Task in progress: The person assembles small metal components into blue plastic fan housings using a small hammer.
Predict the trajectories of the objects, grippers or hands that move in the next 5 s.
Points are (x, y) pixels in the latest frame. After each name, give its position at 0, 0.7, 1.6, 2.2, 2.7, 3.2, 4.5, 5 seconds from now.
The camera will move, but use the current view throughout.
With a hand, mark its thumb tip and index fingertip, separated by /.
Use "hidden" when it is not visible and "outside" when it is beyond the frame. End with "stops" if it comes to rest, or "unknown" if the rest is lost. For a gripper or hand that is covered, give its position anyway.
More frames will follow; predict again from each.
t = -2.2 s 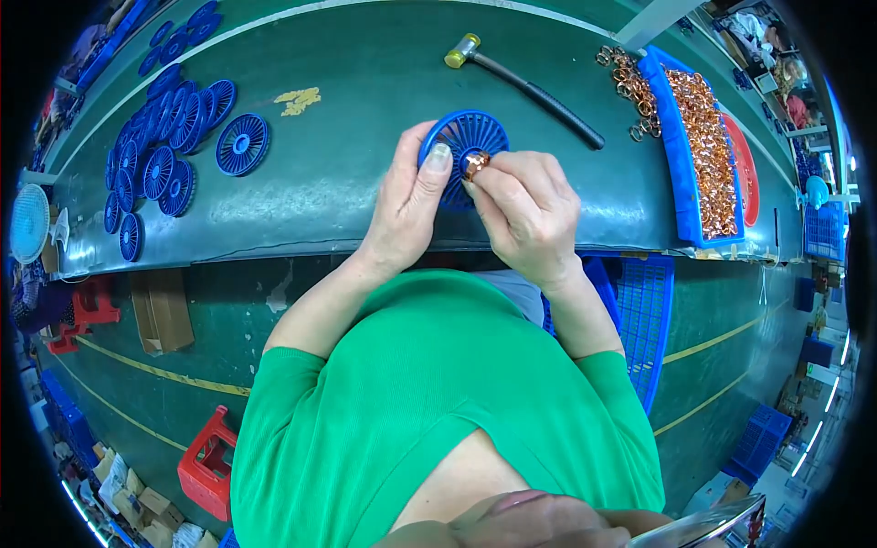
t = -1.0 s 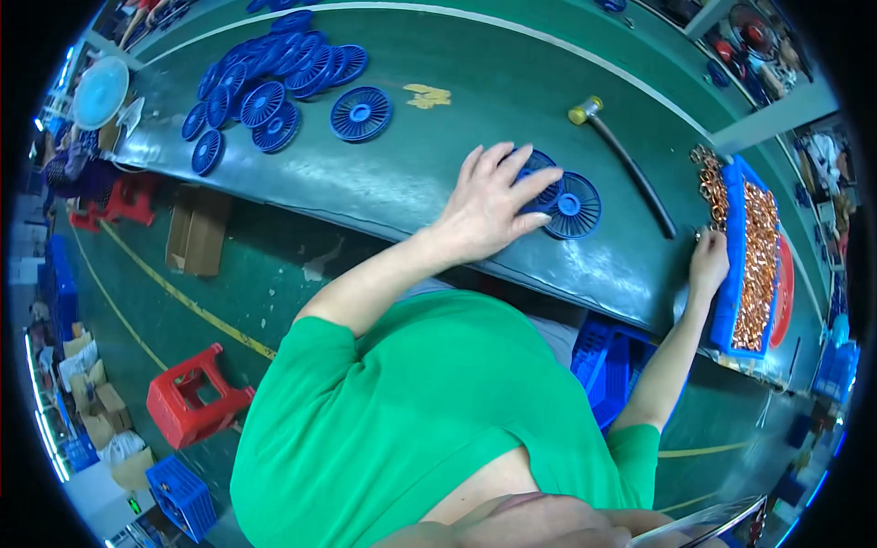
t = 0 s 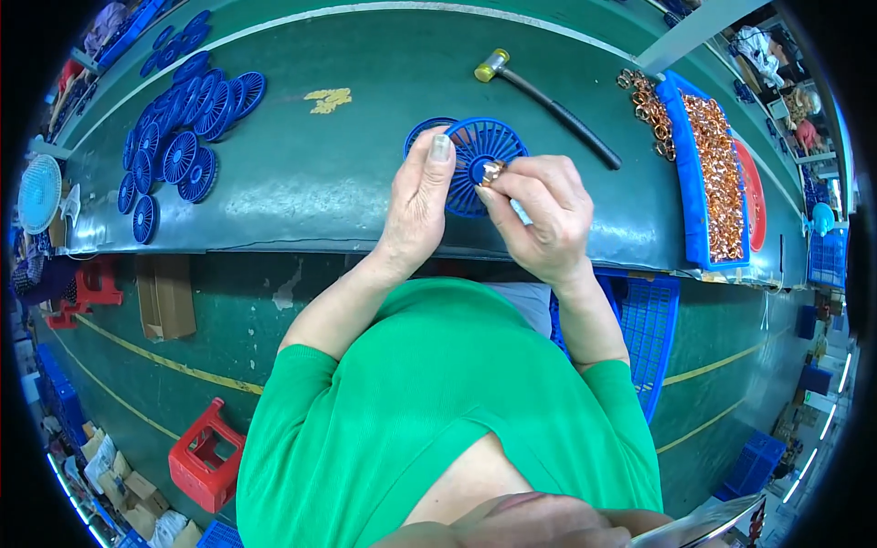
blue round fan grille: (481, 167) (480, 211) (377, 140) stops
blue round fan grille: (144, 219) (144, 219) (144, 219) (154, 221) (360, 134) (462, 161) (336, 142) (329, 145)
small copper ring: (491, 173) (483, 216) hidden hidden hidden hidden hidden hidden
small copper ring: hidden hidden hidden (600, 166) (515, 174) (471, 164) hidden hidden
left hand: (434, 139)/(463, 132) (469, 190)/(476, 164) (362, 151)/(337, 121) (151, 225)/(149, 239) (332, 148)/(327, 136) (458, 193)/(442, 158) (357, 154)/(330, 123) (188, 148)/(147, 168)
right hand: (489, 188)/(500, 185) (481, 233)/(475, 199) (644, 145)/(650, 159) (604, 162)/(604, 151) (505, 191)/(520, 183) (465, 175)/(480, 173) (651, 130)/(656, 141) (577, 133)/(581, 138)

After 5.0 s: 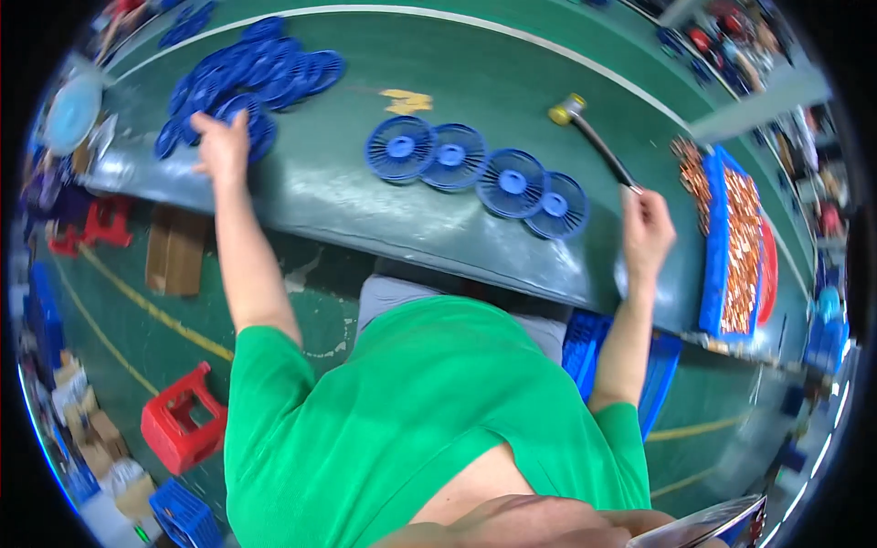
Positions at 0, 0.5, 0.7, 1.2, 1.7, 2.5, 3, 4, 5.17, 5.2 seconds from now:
small yellow-headed hammer: (600, 145) (600, 145) (600, 145) (600, 145) (600, 145) (653, 205) (692, 289) (598, 298) (607, 248) (614, 249)
blue round fan grille: (555, 205) (555, 205) (555, 205) (555, 205) (555, 205) (555, 205) (555, 205) (563, 204) (606, 183) (606, 183)
blue round fan grille: (511, 184) (511, 184) (511, 184) (511, 184) (511, 184) (511, 184) (511, 184) (511, 184) (528, 200) (527, 200)
blue round fan grille: (236, 118) (333, 114) (479, 175) (516, 195) (513, 238) (614, 246) (616, 244) (636, 233) stops
small copper ring: (634, 192) (572, 205) (548, 221) (523, 201) hidden hidden hidden hidden hidden hidden
left hand: (243, 110)/(195, 119) (340, 123)/(324, 111) (438, 166)/(449, 145) (498, 215)/(493, 185) (504, 241)/(509, 190) (605, 268)/(628, 257) (611, 274)/(631, 208) (542, 230)/(590, 154) (518, 240)/(557, 147) (519, 241)/(558, 147)
right hand: (629, 191)/(631, 195) (562, 219)/(576, 212) (536, 237)/(555, 231) (512, 216)/(526, 215) (512, 247)/(518, 217) (655, 238)/(653, 239) (671, 350)/(686, 318) (615, 344)/(619, 317) (619, 307)/(621, 276) (622, 308)/(626, 274)

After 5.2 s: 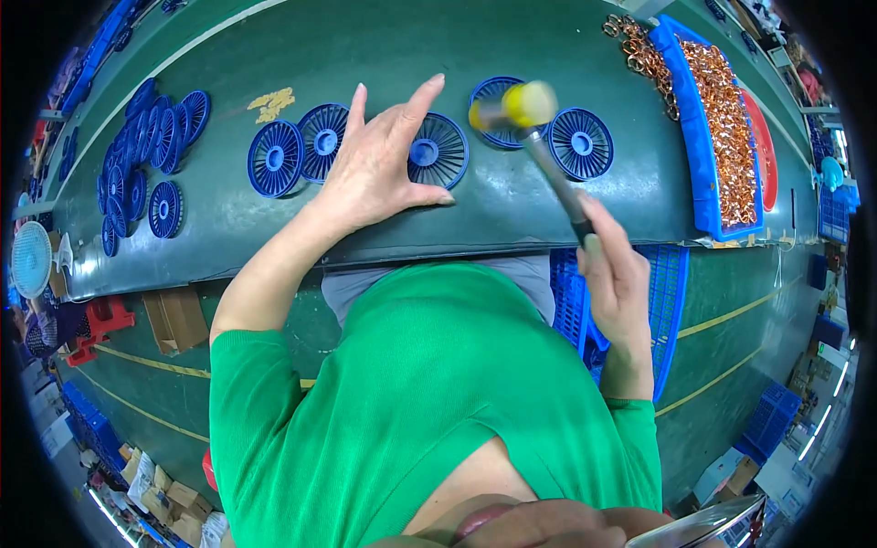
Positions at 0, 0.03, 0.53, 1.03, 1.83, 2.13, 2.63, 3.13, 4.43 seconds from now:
small yellow-headed hammer: (552, 171) (560, 170) (456, 246) (410, 162) (342, 183) (514, 144) outside (501, 59) (501, 59)
blue round fan grille: (428, 152) (426, 152) (440, 102) stops
blue round fan grille: (325, 142) (325, 142) (331, 139) (383, 147) outside stops
blue round fan grille: (275, 158) (275, 158) (275, 158) (275, 158) (315, 162) (375, 170) outside outside outside
blue round fan grille: (164, 210) (164, 210) (164, 210) (164, 210) (164, 210) (164, 210) (164, 210) (167, 205) (451, 159)
small copper ring: hidden hidden hidden hidden hidden hidden hidden (636, 54) (463, 171)
left hand: (440, 196)/(438, 78) (442, 196)/(438, 78) (347, 183)/(325, 68) (385, 191)/(338, 76) (337, 197)/(270, 112) (380, 213)/(382, 135) (336, 1)/outside (182, 200)/(157, 193) (399, 136)/(427, 137)
right hand: (581, 243)/(574, 204) (584, 245)/(578, 202) (517, 273)/(496, 235) (485, 207)/(462, 166) (426, 212)/(410, 175) (542, 185)/(569, 178) outside (620, 52)/(637, 52) (462, 188)/(472, 181)

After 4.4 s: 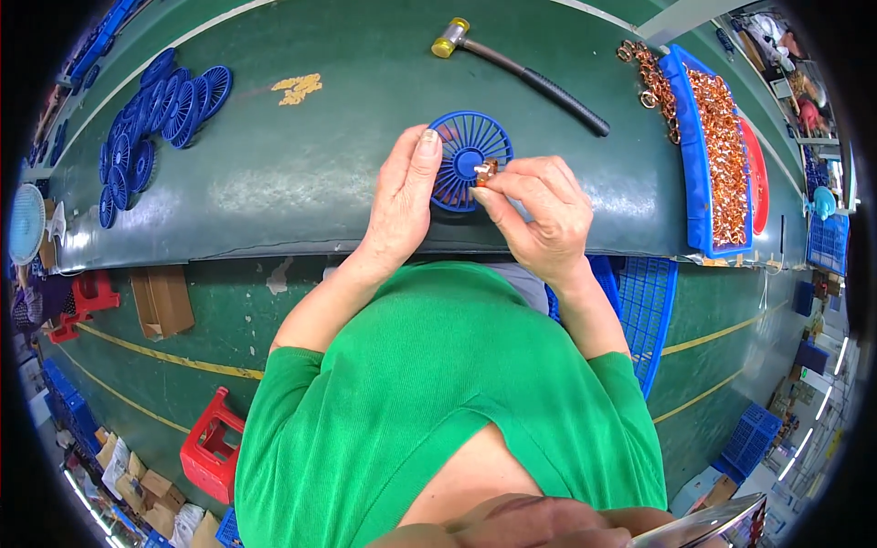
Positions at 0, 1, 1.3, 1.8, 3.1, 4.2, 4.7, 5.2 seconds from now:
blue round fan grille: (469, 162) (467, 139) (450, 153) stops
blue round fan grille: (180, 111) (180, 111) (180, 111) (174, 103) (446, 153) (373, 143) (352, 132) (352, 132)
small copper ring: hidden hidden (647, 114) (650, 114) (465, 173) (383, 145) hidden hidden
left hand: (428, 134)/(450, 138) (457, 171)/(464, 130) (396, 146)/(380, 103) (206, 94)/(178, 93) (391, 143)/(420, 125) (386, 155)/(369, 119) (212, 96)/(182, 94) (150, 93)/(130, 110)
right hand: (482, 189)/(494, 183) (630, 91)/(642, 94) (648, 111)/(653, 122) (643, 113)/(655, 125) (462, 192)/(478, 188) (643, 115)/(657, 115) (653, 118)/(657, 127) (636, 138)/(646, 140)

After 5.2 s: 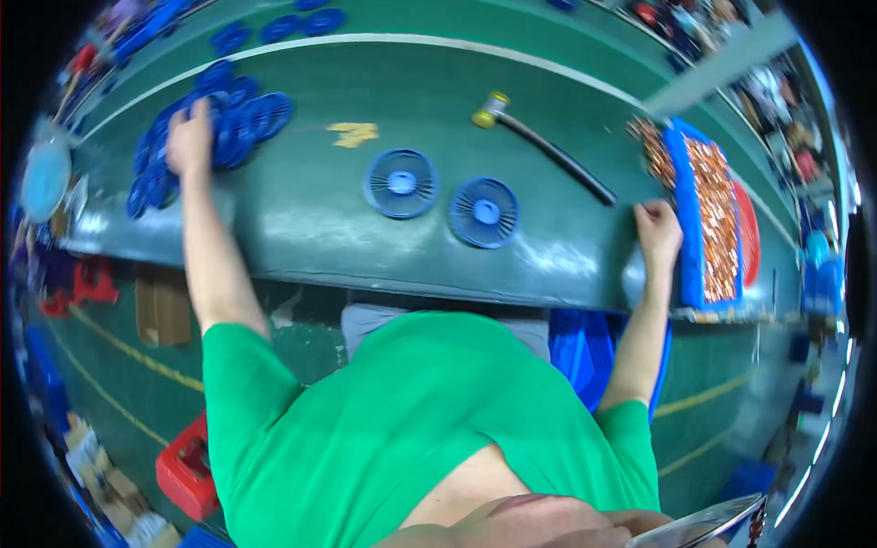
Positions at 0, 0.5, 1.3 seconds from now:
blue round fan grille: (200, 118) (289, 197) (468, 222)
small copper ring: (647, 207) (595, 212) (488, 234)
left hand: (206, 98)/(181, 108) (292, 203)/(271, 173) (434, 210)/(444, 187)
right hand: (638, 206)/(647, 208) (583, 226)/(595, 220) (475, 251)/(495, 247)

